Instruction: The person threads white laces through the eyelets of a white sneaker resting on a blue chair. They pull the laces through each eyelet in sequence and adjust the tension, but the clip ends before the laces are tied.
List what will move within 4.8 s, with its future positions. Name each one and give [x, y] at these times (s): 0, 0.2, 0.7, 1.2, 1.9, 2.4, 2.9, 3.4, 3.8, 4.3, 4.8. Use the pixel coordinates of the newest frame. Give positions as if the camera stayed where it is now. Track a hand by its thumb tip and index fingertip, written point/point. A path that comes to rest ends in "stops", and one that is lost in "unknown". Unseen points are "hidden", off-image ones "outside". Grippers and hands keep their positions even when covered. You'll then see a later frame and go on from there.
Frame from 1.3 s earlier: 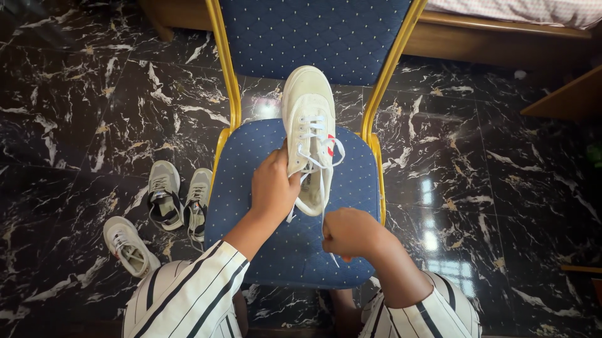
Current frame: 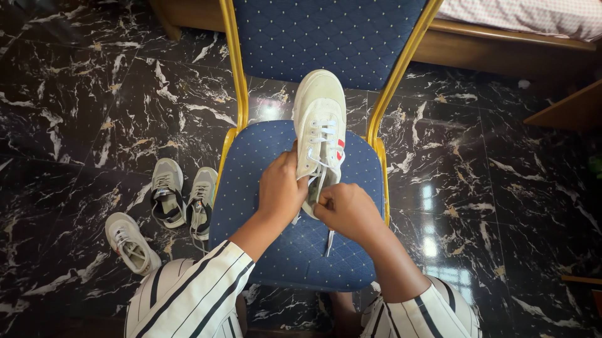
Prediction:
white sneaker with red stripes: [320, 141] [319, 142] [321, 143] [319, 143] [321, 142] [326, 143] [331, 146] [324, 146] [329, 146] stops
white shoelace: [323, 163] [325, 164] [327, 164] [327, 165] [328, 164] [332, 164] [335, 165] [328, 165] [333, 163] stops
left hand: [304, 170]/[300, 143] [303, 170]/[299, 142] [304, 172]/[299, 142] [304, 172]/[298, 141] [306, 170]/[299, 140] [307, 170]/[303, 143] [308, 174]/[307, 142] [306, 173]/[304, 148] [306, 180]/[307, 141] stops
right hand: [319, 208]/[325, 211] [327, 217]/[337, 219] [329, 230]/[341, 234] [323, 214]/[340, 218] [323, 196]/[334, 203] [331, 201]/[342, 207] [334, 213]/[347, 214] [327, 216]/[337, 222] [335, 168]/[335, 157] [339, 169]/[334, 156] [336, 170]/[338, 160]

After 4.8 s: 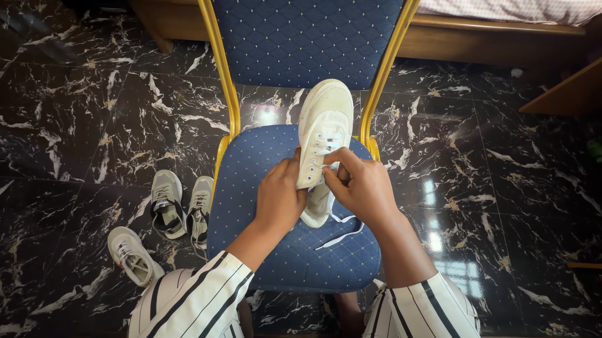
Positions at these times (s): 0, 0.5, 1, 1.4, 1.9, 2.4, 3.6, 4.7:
right hand: [327, 172]/[329, 162] [327, 159]/[334, 167] [316, 169]/[324, 167] [323, 160]/[328, 165] [317, 172]/[326, 176] [316, 169]/[319, 166] [328, 158]/[335, 166] [329, 163]/[337, 164]

